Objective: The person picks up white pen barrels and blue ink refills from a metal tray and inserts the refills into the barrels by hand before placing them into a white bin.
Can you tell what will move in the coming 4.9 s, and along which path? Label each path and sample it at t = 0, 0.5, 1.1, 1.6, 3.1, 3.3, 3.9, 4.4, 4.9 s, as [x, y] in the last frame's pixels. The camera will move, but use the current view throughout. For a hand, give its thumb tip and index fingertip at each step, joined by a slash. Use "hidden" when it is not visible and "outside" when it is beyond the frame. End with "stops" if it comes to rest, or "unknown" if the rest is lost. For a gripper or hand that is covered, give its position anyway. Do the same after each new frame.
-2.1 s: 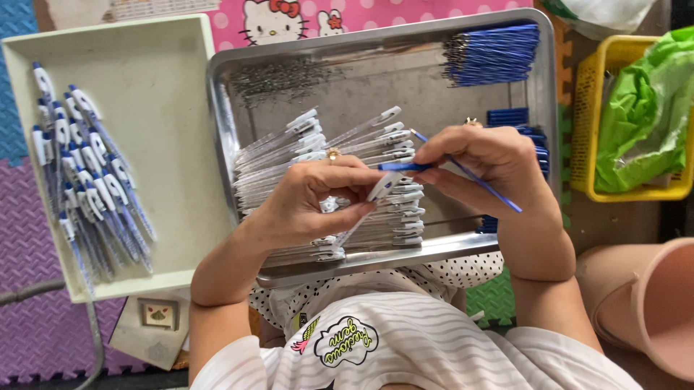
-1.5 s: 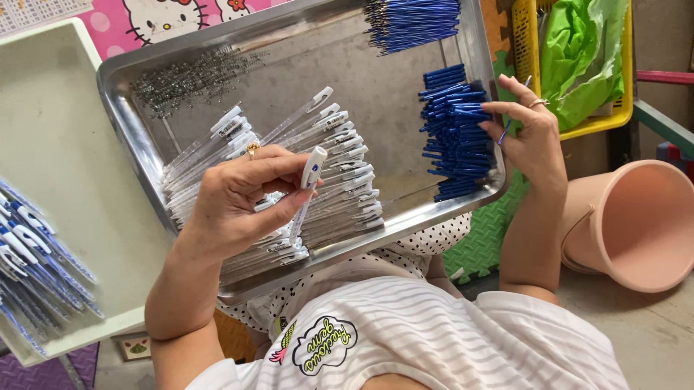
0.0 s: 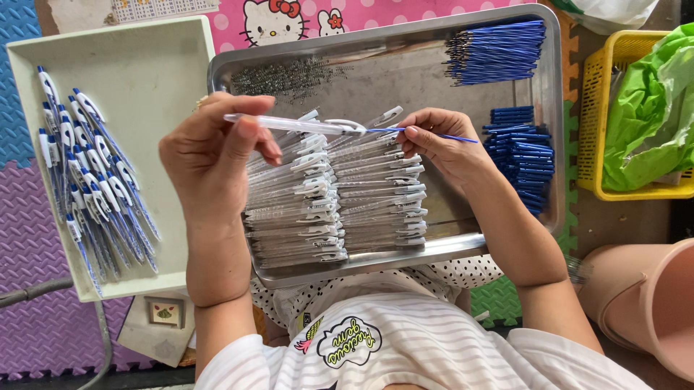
blue ink refill: [442, 136] [459, 131] [526, 62] [538, 44] [426, 131] [452, 115] [472, 222] [430, 232] [400, 252]
clear pen barrel with white clip: [295, 125] [332, 138] [259, 83] [258, 49] hidden hidden hidden hidden hidden
clear pen barrel with white clip: hidden hidden hidden hidden [96, 111] [106, 114] [343, 197] [353, 179] [350, 168]
blue pen plunger: hidden hidden hidden hidden [75, 85] [73, 65] [326, 143] [343, 142] [338, 130]
blue ink refill: [390, 130] [389, 120] [494, 39] hidden hidden hidden hidden hidden hidden
left hand: [252, 123]/[263, 104] [352, 138]/[350, 114] [309, 76]/[304, 68] [270, 30]/[284, 17] [104, 116]/[75, 94] [107, 110]/[78, 77] [344, 215]/[337, 151] [355, 199]/[347, 140] [355, 189]/[343, 133]
right hand: [409, 130]/[403, 124] [420, 119]/[416, 113] [499, 39]/[495, 38] [503, 30]/[504, 17] [404, 120]/[383, 116] [415, 119]/[418, 111] [390, 213]/[410, 211] [359, 192]/[368, 206] [356, 193]/[353, 208]

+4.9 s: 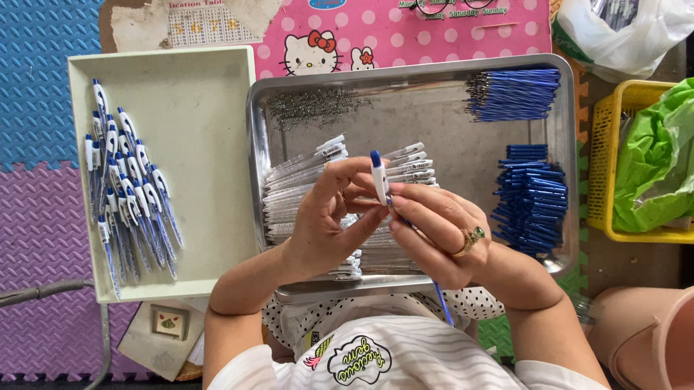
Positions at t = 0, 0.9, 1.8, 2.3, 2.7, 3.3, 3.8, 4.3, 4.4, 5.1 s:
blue ink refill: [430, 273] [507, 187] [568, 205] [599, 217] [601, 234] [466, 183] [450, 175] [452, 169] [450, 169] [476, 181]
clear pen barrel with white clip: [383, 193] [401, 229] [398, 242] [393, 225] [401, 227] [376, 162] [334, 151] [321, 147] [347, 166] [337, 149]
blue pen plunger: [375, 158] [435, 183] [461, 195] [553, 185] hidden hidden hidden hidden hidden hidden
blue ink refill: hidden hidden hidden hidden hidden [400, 166] [405, 167] [403, 166] [402, 168] [446, 156]
left hand: [386, 212]/[379, 161] [405, 236]/[405, 182] [405, 247]/[434, 198] [404, 238]/[425, 194] [413, 234]/[430, 193] [369, 168]/[375, 153] [325, 147]/[333, 135] [331, 150]/[338, 145] [371, 165]/[372, 150] [380, 156]/[379, 152]
right hand: [391, 216]/[388, 230] [430, 171]/[430, 181] [498, 188]/[493, 176] [568, 186]/[569, 184] [569, 197]/[543, 171] [425, 168]/[416, 161] [416, 173]/[417, 165] [419, 168]/[418, 163] [419, 168]/[418, 165] [455, 152]/[452, 148]

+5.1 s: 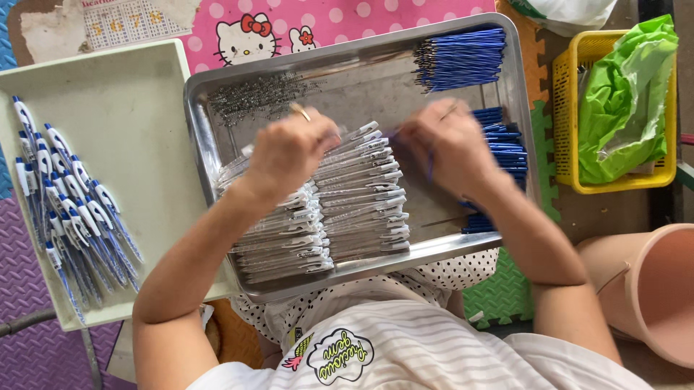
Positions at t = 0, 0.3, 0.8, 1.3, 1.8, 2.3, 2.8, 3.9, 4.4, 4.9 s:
blue ink refill: [432, 157] [492, 56] [498, 53] [393, 144] [399, 185] [527, 176] [500, 147] [510, 131] [473, 159] [426, 253]
clear pen barrel with white clip: [293, 141] [261, 84] [269, 80] [329, 124] [352, 185] [361, 192] [361, 192] [361, 192] [361, 192] hidden
clear pen barrel with white clip: [116, 219] [116, 219] [116, 219] [116, 219] [116, 219] [116, 219] [116, 219] [101, 212] [150, 193] [319, 238]
blue pen plunger: hidden hidden hidden hidden hidden hidden hidden [98, 185] [149, 157] [311, 203]
blue ink refill: [399, 134] [459, 41] [461, 35] hidden hidden hidden hidden hidden hidden hidden
left hand: [333, 143]/[330, 139] [299, 75]/[292, 73] [311, 80]/[300, 67] [319, 114]/[342, 87] [40, 267]/[40, 223] unknown
right hand: [407, 130]/[404, 126] [480, 37]/[478, 31] [482, 29]/[481, 25] [347, 146]/[341, 138] [384, 183]/[380, 176] [511, 157]/[514, 152] [468, 135]/[483, 116] [514, 137]/[500, 108] [426, 177]/[435, 170] [341, 242]/[350, 248]

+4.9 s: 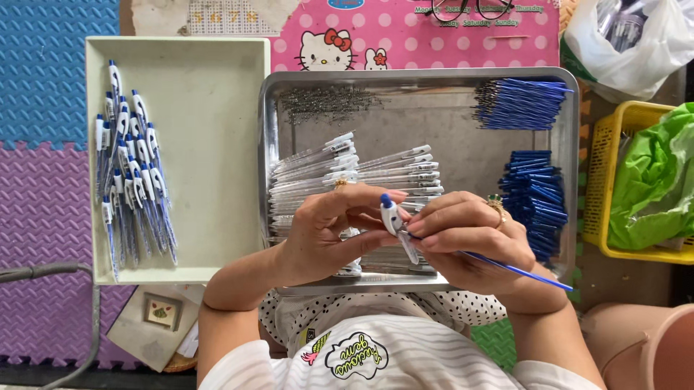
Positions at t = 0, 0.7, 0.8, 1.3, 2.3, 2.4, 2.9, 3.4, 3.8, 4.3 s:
blue ink refill: [499, 263] [479, 301] [477, 307] [467, 299] [495, 222] [512, 221] [530, 252] [578, 227] [473, 264] [457, 208]
clear pen barrel with white clip: [399, 230] [393, 236] [392, 237] [392, 223] [398, 251] [396, 261] [384, 265] [382, 245] [400, 255] [392, 187]
blue pen plunger: [386, 199] [380, 222] [378, 223] [391, 173] [432, 207] [442, 211] [449, 225] [552, 198] hidden hidden
left hand: [396, 241]/[398, 196] [387, 240]/[387, 213] [386, 242]/[385, 215] [390, 228]/[392, 183] [402, 256]/[421, 224] [401, 262]/[420, 235] [393, 268]/[414, 244] [376, 247]/[389, 221] [412, 244]/[418, 215] [371, 190]/[374, 174]
right hand: [411, 239]/[423, 245] [410, 250]/[409, 261] [412, 250]/[409, 261] [409, 248]/[397, 246] [439, 198]/[432, 209] [454, 194]/[444, 207] [475, 226]/[465, 211] [556, 202]/[562, 195] [431, 235]/[429, 221] [415, 196]/[410, 181]

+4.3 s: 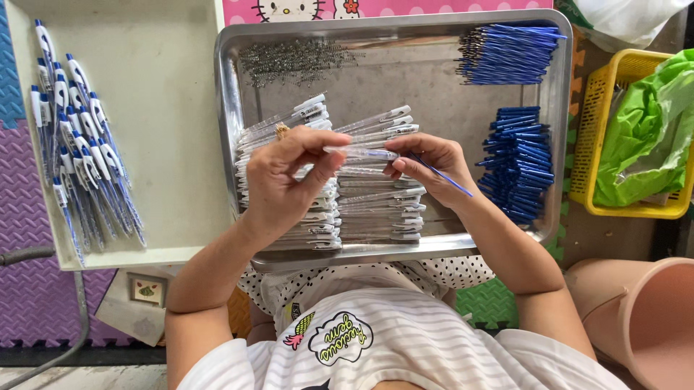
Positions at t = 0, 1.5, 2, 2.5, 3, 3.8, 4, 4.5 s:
blue ink refill: [439, 173] [537, 94] [469, 105] [388, 72] [413, 186] [423, 184] [394, 151] [350, 113]
clear pen barrel with white clip: [360, 154] [274, 122] [284, 118] [296, 138] [337, 166] [372, 160] hidden hidden
blue ink refill: [377, 155] [514, 56] hidden hidden hidden hidden hidden hidden
left hand: [340, 157]/[343, 139] [222, 102]/[232, 91] [224, 113]/[227, 111] [245, 139]/[248, 135] [317, 169]/[317, 157] [84, 179]/[71, 167] [108, 152]/[102, 139] [91, 167]/[87, 154]
right hand: [395, 162]/[390, 146] [523, 60]/[520, 58] [456, 81]/[459, 76] [373, 46]/[374, 45] [363, 161]/[357, 155] [391, 162]/[384, 152] [374, 130]/[359, 122] [335, 90]/[331, 91]

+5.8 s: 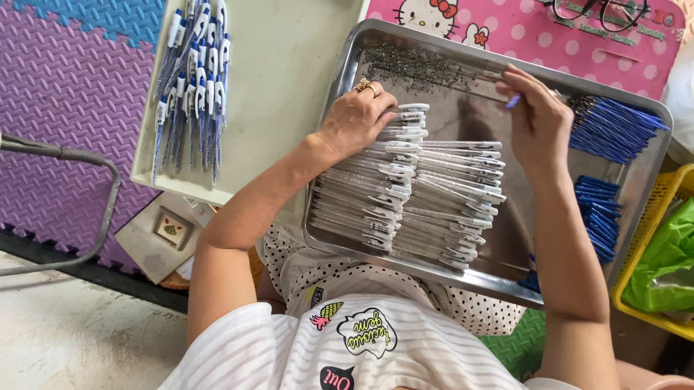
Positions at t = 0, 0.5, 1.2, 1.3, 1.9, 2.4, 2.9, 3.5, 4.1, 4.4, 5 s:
blue ink refill: [514, 100] [601, 150] [556, 268] [544, 273] [528, 282] [514, 295] [536, 294] [520, 302] [574, 234] [554, 222] outside
clear pen barrel with white clip: hidden [201, 124] [448, 217] [445, 223] [443, 225] [444, 222] [438, 230] [436, 228] [465, 231] [460, 253] [432, 244]
blue pen plunger: hidden hidden [449, 185] [437, 195] [438, 209] [439, 208] [425, 215] [423, 216] [479, 203] [495, 213] [650, 222]
left hand: [392, 116]/[391, 105] [224, 136]/[216, 124] [454, 242]/[455, 215] [454, 243]/[456, 221] [446, 242]/[451, 223] [447, 235]/[448, 222] [453, 248]/[455, 231] [451, 242]/[450, 229] [465, 263]/[474, 241] [460, 272]/[472, 254] [427, 264]/[446, 247]
right hand: [517, 93]/[505, 81] [568, 150]/[553, 145] [475, 233]/[490, 238] [472, 230]/[485, 237] [473, 235]/[476, 238] [476, 242]/[472, 242] [476, 247]/[478, 249] [473, 243]/[471, 247] [555, 207]/[510, 179] [498, 203]/[493, 208] [651, 228]/[665, 220]

